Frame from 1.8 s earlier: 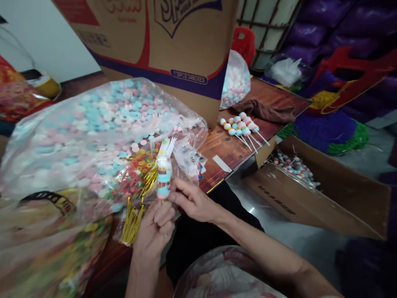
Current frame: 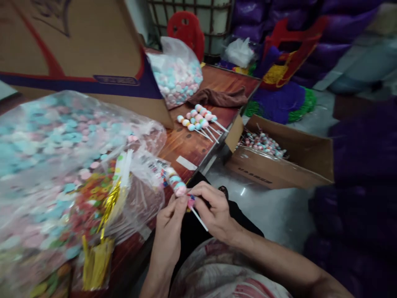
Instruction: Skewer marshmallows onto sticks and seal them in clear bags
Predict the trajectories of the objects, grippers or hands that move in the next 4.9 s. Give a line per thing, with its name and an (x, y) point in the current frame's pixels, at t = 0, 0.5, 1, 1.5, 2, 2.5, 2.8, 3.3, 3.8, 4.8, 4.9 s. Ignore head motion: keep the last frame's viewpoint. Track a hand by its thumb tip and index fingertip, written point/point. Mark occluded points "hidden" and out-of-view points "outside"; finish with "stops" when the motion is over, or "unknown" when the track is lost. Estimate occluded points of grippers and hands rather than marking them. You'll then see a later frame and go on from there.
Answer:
wrapped marshmallow skewer: (177, 184) (213, 165) hidden hidden hidden hidden hidden hidden hidden hidden hidden
gold twist tie: (188, 199) (224, 181) hidden hidden hidden hidden hidden hidden hidden hidden hidden
clear printed candy bag: hidden hidden hidden hidden (153, 168) (156, 171) (157, 174) (148, 173) (158, 185) (144, 194) (139, 192)
left hand: (187, 195)/(192, 199) (192, 186)/(190, 179) (140, 188)/(132, 183) (158, 185)/(166, 175) (138, 179)/(140, 171) (157, 176)/(149, 170) (151, 173)/(152, 174) (137, 180)/(142, 180) (159, 186)/(161, 182) (145, 192)/(146, 189) (145, 188)/(151, 190)
right hand: (193, 195)/(185, 202) (229, 180)/(222, 188) (214, 164)/(210, 165) (162, 184)/(159, 185) (166, 183)/(161, 180) (170, 178)/(162, 172) (170, 177)/(163, 171) (161, 174)/(166, 174) (166, 179)/(173, 181) (161, 191)/(174, 197) (162, 188)/(172, 194)

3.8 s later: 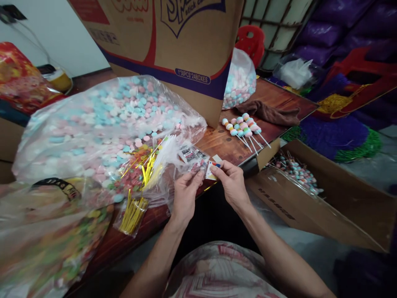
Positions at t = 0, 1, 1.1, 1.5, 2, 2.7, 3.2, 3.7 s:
clear printed candy bag: (202, 169) (187, 172) (183, 169) (214, 165) hidden hidden hidden hidden
thin stack of printed candy bags: (194, 158) (194, 158) (194, 158) (194, 158) (191, 158) (186, 153) (202, 143) (244, 173)
left hand: (205, 170)/(203, 168) (188, 171)/(186, 169) (188, 168)/(190, 171) (177, 159)/(178, 153) (186, 162)/(184, 163) (178, 161)/(182, 160) (176, 161)/(180, 158) (231, 191)/(228, 183)
right hand: (210, 166)/(212, 171) (201, 176)/(209, 185) (202, 174)/(207, 182) (218, 164)/(219, 171) (198, 163)/(203, 161) (186, 160)/(190, 152) (210, 152)/(207, 138) (246, 181)/(249, 181)

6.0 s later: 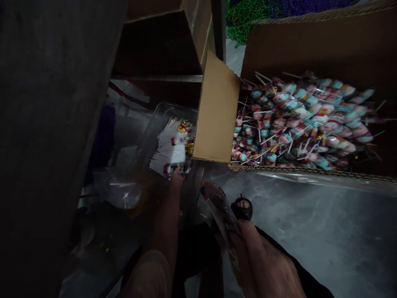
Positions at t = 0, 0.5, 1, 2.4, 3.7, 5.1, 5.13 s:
thick stack of printed candy bags: (176, 161) (173, 167) (170, 172) hidden hidden hidden hidden
right hand: (226, 238)/(227, 227) (238, 222)/(226, 219) (239, 232)/(233, 227) unknown

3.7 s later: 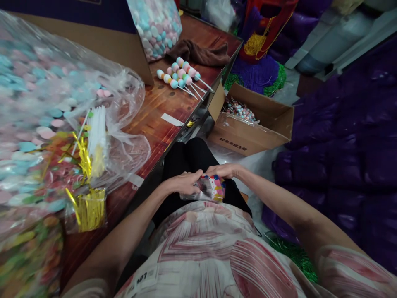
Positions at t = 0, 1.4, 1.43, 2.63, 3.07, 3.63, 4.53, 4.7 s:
thick stack of printed candy bags: (202, 190) (161, 148) (160, 148) (124, 145) (145, 137) (121, 136) (97, 131) (97, 131)
clear printed candy bag: hidden hidden hidden (147, 127) (137, 106) (100, 101) (131, 117) (133, 128)
left hand: (198, 191)/(200, 182) (163, 136)/(163, 134) (162, 136)/(162, 134) (128, 135)/(126, 131) (143, 126)/(143, 121) (117, 130)/(118, 130) (122, 136)/(126, 131) (120, 123)/(131, 124)
right hand: (202, 181)/(209, 182) (174, 152)/(181, 147) (174, 150)/(182, 147) (142, 115)/(155, 129) (118, 95)/(129, 99) (66, 90)/(78, 97) (119, 104)/(134, 118) (112, 109)/(132, 124)

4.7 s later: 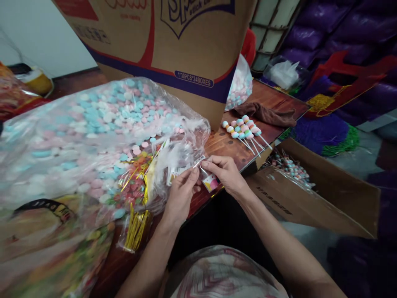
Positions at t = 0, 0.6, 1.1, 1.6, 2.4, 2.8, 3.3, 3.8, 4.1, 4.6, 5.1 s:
clear printed candy bag: (207, 176) (207, 174) (202, 177) (198, 178) (203, 172) (210, 161) (200, 155) (207, 154) (210, 155) (210, 162) (212, 160)
marshmallow skewer with green candy: hidden hidden hidden hidden (253, 121) (253, 121) (251, 129) (250, 158) (245, 161) (241, 170) (238, 169)
left hand: (200, 170)/(203, 169) (206, 171)/(202, 177) (197, 170)/(195, 169) (187, 170)/(189, 171) (191, 165)/(189, 166) (196, 153)/(193, 155) (186, 150)/(189, 153) (197, 148)/(196, 154) (201, 150)/(196, 152) (203, 153)/(200, 153) (204, 152)/(204, 156)
right hand: (201, 161)/(205, 171) (210, 173)/(212, 178) (211, 172)/(215, 182) (212, 170)/(218, 185) (217, 165)/(220, 177) (240, 146)/(240, 160) (258, 141)/(253, 144) (271, 173)/(265, 173) (266, 176)/(260, 179) (260, 179)/(255, 184) (257, 180)/(250, 186)

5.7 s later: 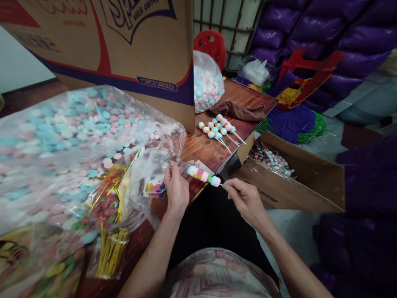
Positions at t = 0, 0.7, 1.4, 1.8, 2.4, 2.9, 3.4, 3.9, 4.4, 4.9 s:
clear printed candy bag: (186, 169) (189, 162) (194, 156) (189, 162) (192, 167) (193, 165) (196, 158) (192, 159) stops
left hand: (175, 159)/(182, 164) (191, 155)/(199, 164) (191, 153)/(199, 155) (196, 149)/(195, 156) (195, 152)/(199, 162) (202, 154)/(203, 163) (205, 158)/(206, 163) (185, 142)/(194, 146) (180, 143)/(185, 150) (191, 151)/(195, 157)
right hand: (227, 184)/(225, 192) (218, 190)/(217, 195) (219, 187)/(215, 192) (222, 192)/(217, 195) (213, 194)/(210, 201) (219, 190)/(216, 194) (220, 189)/(214, 193) (224, 188)/(219, 191) (222, 191)/(216, 191) (217, 191)/(213, 193)

